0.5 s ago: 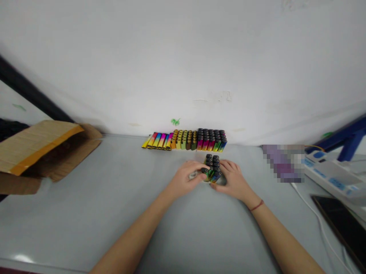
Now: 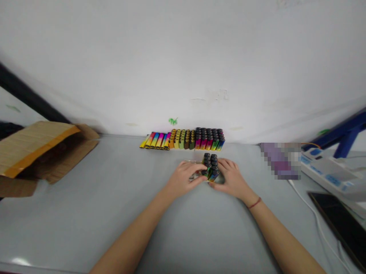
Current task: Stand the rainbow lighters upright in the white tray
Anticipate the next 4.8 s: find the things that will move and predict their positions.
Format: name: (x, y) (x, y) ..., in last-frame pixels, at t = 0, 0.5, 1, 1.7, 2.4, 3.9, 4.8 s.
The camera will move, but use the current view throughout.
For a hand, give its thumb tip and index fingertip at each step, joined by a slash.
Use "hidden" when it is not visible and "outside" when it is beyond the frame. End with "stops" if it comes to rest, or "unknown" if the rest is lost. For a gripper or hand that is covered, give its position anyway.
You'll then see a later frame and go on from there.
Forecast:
yellow-gold lighter: (144, 142) (144, 142) (144, 142) (133, 138) (177, 159) (183, 153) (198, 159)
left hand: (206, 178)/(207, 171) (197, 176)/(207, 172) (163, 146)/(167, 140) (139, 140)/(138, 142) (174, 148)/(179, 164) (185, 153)/(185, 150) (197, 159)/(198, 150)

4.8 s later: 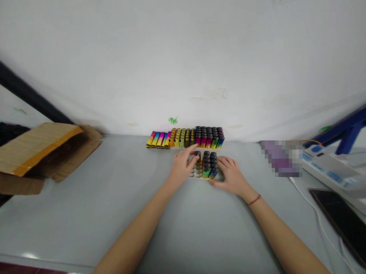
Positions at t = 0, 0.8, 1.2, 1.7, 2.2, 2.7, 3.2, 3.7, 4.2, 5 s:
red and gold lighter: (151, 138) (151, 138) (151, 136) (142, 134) (176, 145) (178, 159) (174, 158) (171, 159) stops
left hand: (197, 157)/(198, 149) (149, 135)/(150, 134) (151, 136)/(151, 141) (141, 134)/(145, 139) (181, 146)/(179, 144) (180, 150)/(181, 160) (172, 148)/(178, 159) (169, 149)/(173, 163) (169, 149)/(173, 162) (166, 152)/(170, 161)

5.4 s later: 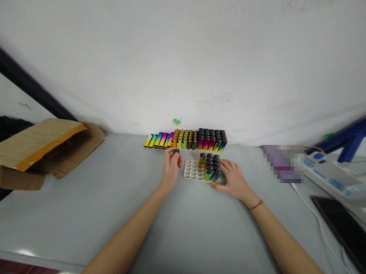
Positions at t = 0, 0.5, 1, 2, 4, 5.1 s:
red and gold lighter: (176, 155) (195, 161) (200, 163) stops
silver and gold lighter: (148, 141) (148, 141) (148, 141) (149, 136) hidden (175, 159)
left hand: (177, 151)/(177, 151) (195, 162)/(196, 158) (200, 164)/(202, 160) (150, 138)/(150, 141) unknown

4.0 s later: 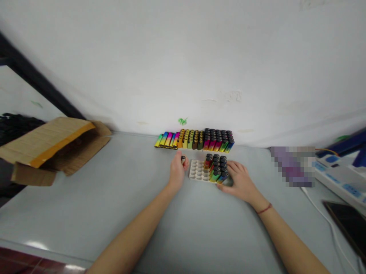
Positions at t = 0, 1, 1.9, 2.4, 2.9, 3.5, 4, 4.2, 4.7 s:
silver and gold lighter: hidden (180, 158) (187, 156) (202, 164) (204, 166) stops

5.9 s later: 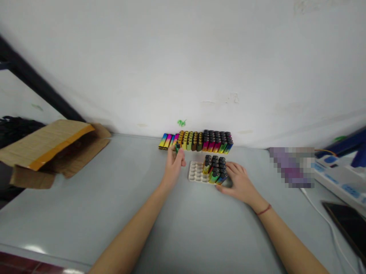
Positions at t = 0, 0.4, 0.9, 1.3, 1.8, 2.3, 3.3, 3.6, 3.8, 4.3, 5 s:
green and gold lighter: (178, 150) (184, 160) (184, 163) (179, 160) (180, 160) (181, 159) (203, 169) (204, 169) (205, 171) stops
left hand: (182, 148)/(179, 150) (182, 149)/(189, 156) (184, 150)/(186, 168) (178, 151)/(180, 164) (178, 152)/(181, 163) (178, 148)/(186, 159) (204, 169)/(206, 164) (204, 172)/(203, 165) (204, 171)/(207, 167) (189, 156)/(193, 154) (160, 141)/(162, 144)

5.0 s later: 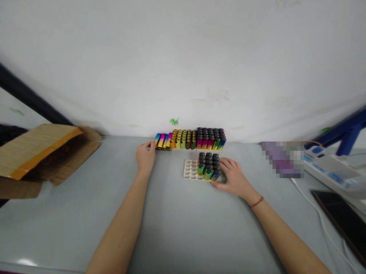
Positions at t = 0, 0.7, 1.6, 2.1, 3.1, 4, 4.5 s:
blue and gold lighter: (157, 140) (151, 136) (174, 155) (174, 158) (171, 157) (193, 167) (198, 171)
left hand: (154, 142)/(156, 144) (153, 141)/(154, 140) (175, 148)/(179, 151) (172, 148)/(176, 162) (169, 147)/(172, 161) (194, 165)/(195, 161) (197, 172)/(199, 167)

